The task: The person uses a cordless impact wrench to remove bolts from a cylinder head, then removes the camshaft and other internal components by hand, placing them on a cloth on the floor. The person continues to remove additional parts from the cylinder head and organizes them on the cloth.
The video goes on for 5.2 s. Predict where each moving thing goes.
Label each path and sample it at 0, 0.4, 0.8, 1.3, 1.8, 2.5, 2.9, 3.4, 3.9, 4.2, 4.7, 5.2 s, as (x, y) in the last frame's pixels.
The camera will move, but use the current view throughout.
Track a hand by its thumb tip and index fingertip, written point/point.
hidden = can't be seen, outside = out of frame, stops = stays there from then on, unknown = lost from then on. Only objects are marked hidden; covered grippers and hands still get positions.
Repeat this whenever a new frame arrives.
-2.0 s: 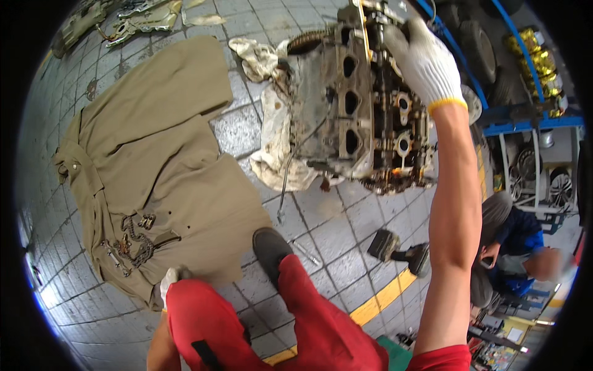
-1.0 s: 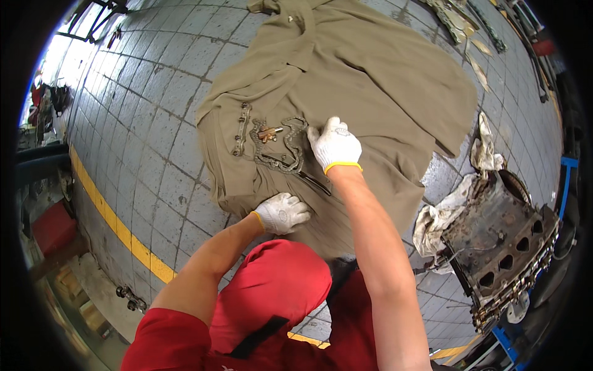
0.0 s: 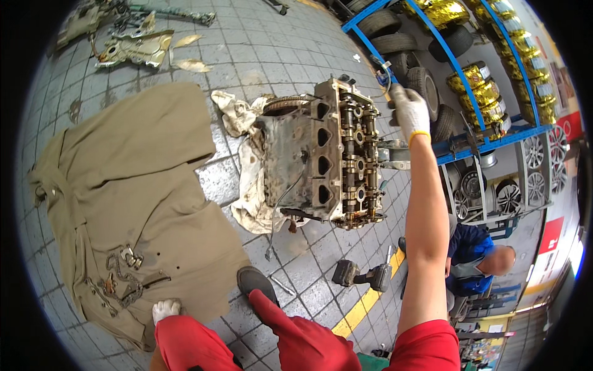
metal camshaft bearing cap: (348, 100) (348, 100) (348, 100) (339, 95) (343, 92) hidden hidden (119, 250) (117, 242) (117, 242) (117, 242) hidden
left hand: (179, 310)/(176, 303) (174, 314)/(170, 307) (182, 315)/(177, 305) (179, 316)/(174, 309) (179, 316)/(174, 310) (182, 318)/(175, 311) (183, 313)/(180, 305) (192, 312)/(186, 303) (188, 317)/(181, 308) (176, 311)/(173, 306) (159, 311)/(153, 303) (212, 220)/(208, 214)
right hand: (392, 82)/(395, 88) (350, 95)/(356, 97) (359, 104)/(359, 98) (339, 93)/(349, 91) (339, 91)/(348, 90) (349, 76)/(356, 80) (212, 132)/(226, 131) (116, 249)/(117, 235) (112, 235)/(113, 217) (225, 248)/(218, 231) (358, 225)/(320, 224) (344, 213)/(311, 218)

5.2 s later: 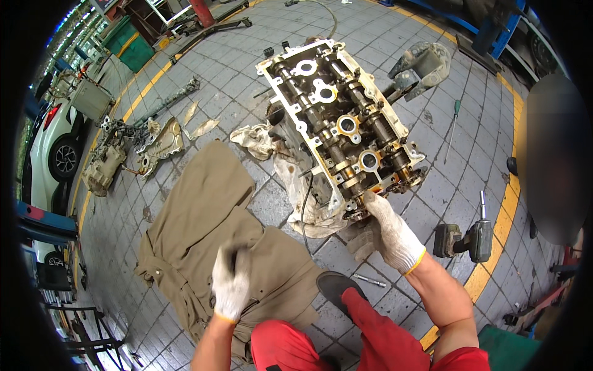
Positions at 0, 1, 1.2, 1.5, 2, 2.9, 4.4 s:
left hand: (238, 254)/(238, 249) (302, 83)/(273, 96) (298, 85)/(272, 97) (296, 85)/(271, 98) (297, 85)/(271, 99) (307, 153)/(309, 141) (266, 86)/(287, 84)
right hand: (363, 192)/(342, 209) (360, 200)/(344, 216) (359, 200)/(342, 220) (358, 201)/(345, 232) (357, 204)/(349, 236) (372, 193)/(343, 198) (360, 203)/(343, 194)

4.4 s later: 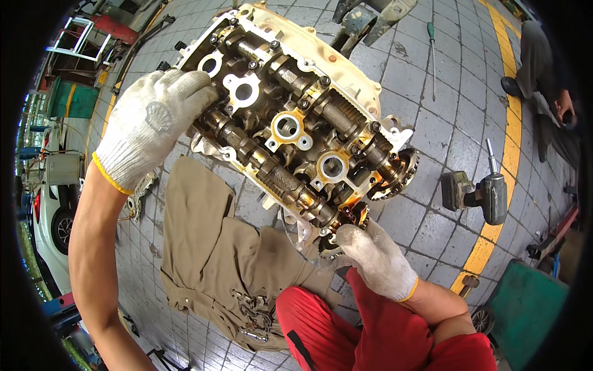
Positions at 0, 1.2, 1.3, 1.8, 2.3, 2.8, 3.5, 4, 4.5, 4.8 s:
steel camshaft with sprocket: (252, 153) (263, 154) (264, 154) (267, 147) (251, 192) (226, 284) (237, 306) (245, 307) (245, 320) (245, 310)
left hand: (179, 108)/(204, 90) (188, 101)/(204, 86) (188, 100)/(205, 86) (181, 86)/(209, 72) (150, 139)/(169, 110) (183, 269)/(186, 258) (245, 321)/(235, 315) (259, 330)/(248, 325) (238, 306)/(228, 299) (189, 226)/(173, 206)
right hand: (339, 234)/(318, 215) (365, 212)/(335, 213) (366, 211)/(335, 212) (363, 218)/(343, 200) (356, 271)/(338, 265) (268, 304)/(271, 311) (266, 320)/(277, 323) (271, 322)/(280, 323) (275, 328)/(284, 319) (369, 262)/(332, 272)

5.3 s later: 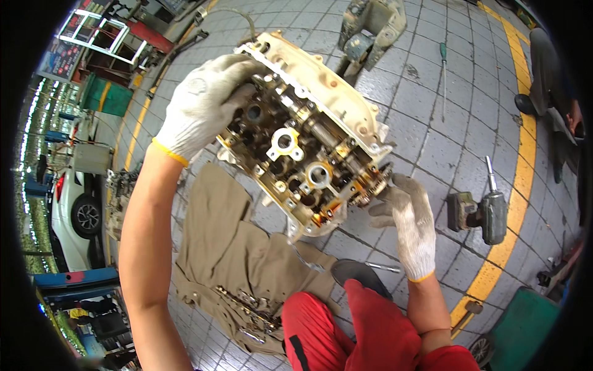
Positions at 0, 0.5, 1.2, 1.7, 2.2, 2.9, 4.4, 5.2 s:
metal camshaft bearing cap: (345, 151) (345, 151) (349, 154) (340, 151) (341, 153) hidden hidden (266, 286)
metal camshaft bearing cap: (304, 115) (304, 115) (304, 115) (304, 115) (296, 112) hidden hidden (262, 283)
left hand: (248, 87)/(257, 64) (256, 88)/(258, 70) (280, 78)/(273, 67) (279, 74)/(267, 67) (286, 90)/(282, 60) (309, 116)/(303, 107) (270, 288)/(268, 282) (247, 280)/(247, 271)
right hand: (393, 199)/(396, 178) (372, 197)/(390, 178) (350, 148)/(363, 138) (323, 170)/(345, 142) (328, 171)/(343, 138) (334, 159)/(339, 132) (280, 294)/(278, 286) (272, 300)/(267, 286)

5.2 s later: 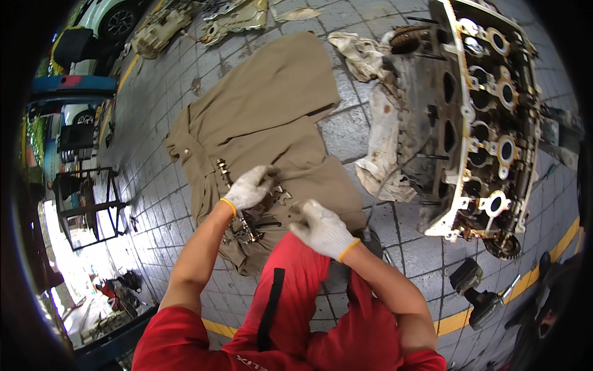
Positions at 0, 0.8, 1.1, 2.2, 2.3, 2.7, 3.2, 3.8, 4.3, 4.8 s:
metal camshaft bearing cap: hidden (543, 115) (545, 112) hidden hidden hidden hidden hidden hidden (271, 181)
metal camshaft bearing cap: hidden (528, 54) (528, 54) (528, 54) (527, 49) hidden hidden hidden (231, 164) (259, 166)
left hand: (269, 180)/(274, 169) (523, 104)/(526, 88) (522, 102)/(521, 83) (529, 42)/(523, 27) (527, 46)/(526, 29) (525, 53)/(518, 36) (524, 43)/(519, 29) (312, 88)/(305, 74) (240, 159)/(243, 157) (267, 161)/(269, 160)
right hand: (291, 226)/(294, 207) (539, 104)/(542, 111) (535, 103)/(538, 100) (517, 87)/(533, 89) (516, 83)/(530, 82) (554, 154)/(568, 162) (504, 227)/(537, 238) (290, 209)/(297, 198) (266, 185)/(272, 176) (284, 188)/(291, 178)

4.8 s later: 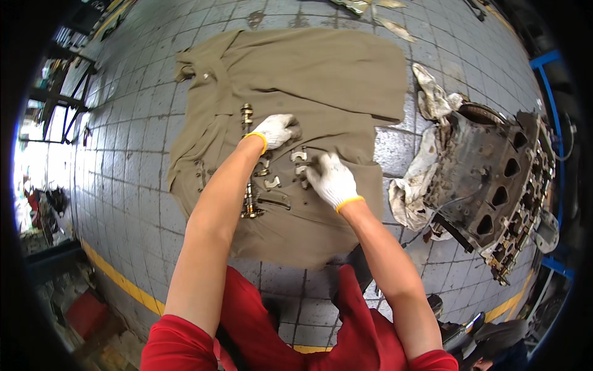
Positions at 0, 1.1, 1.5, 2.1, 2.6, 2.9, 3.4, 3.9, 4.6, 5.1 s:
steel camshaft with sprocket: (541, 234) (541, 234) (542, 238) (544, 216) (542, 223) (540, 228) (541, 233) (529, 240) (395, 174) (316, 160)
left hand: (297, 132)/(295, 132) (546, 153)/(544, 134) (552, 156)/(545, 140) (549, 160)/(540, 146) (550, 159)/(542, 146) (552, 156)/(543, 139) (553, 141)/(543, 120) (558, 105)/(536, 86) (364, 261)/(360, 243) (317, 279)/(311, 270)
right hand: (308, 169)/(318, 163) (495, 278)/(485, 263) (484, 270)/(481, 266) (475, 277)/(481, 274) (480, 275)/(477, 273) (477, 273)/(475, 272) (479, 278)/(480, 273) (452, 301)/(460, 286) (382, 236)/(370, 230) (321, 198)/(319, 202)

